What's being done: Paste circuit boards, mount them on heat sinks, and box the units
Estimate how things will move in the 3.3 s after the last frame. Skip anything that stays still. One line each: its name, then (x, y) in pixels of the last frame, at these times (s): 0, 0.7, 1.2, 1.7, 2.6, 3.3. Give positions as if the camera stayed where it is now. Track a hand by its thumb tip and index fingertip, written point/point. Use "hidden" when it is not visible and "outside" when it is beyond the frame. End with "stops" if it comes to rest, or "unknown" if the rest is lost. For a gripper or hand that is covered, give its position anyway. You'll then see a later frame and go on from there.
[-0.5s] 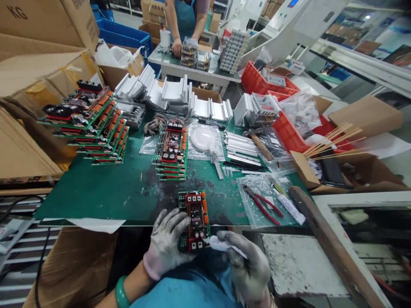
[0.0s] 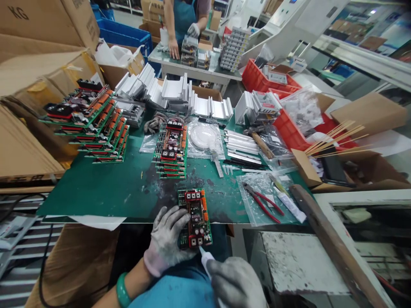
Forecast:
white paste tube: (209, 264) (234, 250) (227, 195) (226, 198) (229, 208) (231, 216)
left hand: (195, 244)/(189, 217) (195, 242)/(187, 224) (195, 239)/(186, 228) stops
right hand: (219, 292)/(206, 281) (246, 256)/(240, 242) (237, 193)/(232, 187) (237, 196)/(232, 191) (240, 206)/(232, 202) (240, 217)/(233, 211)

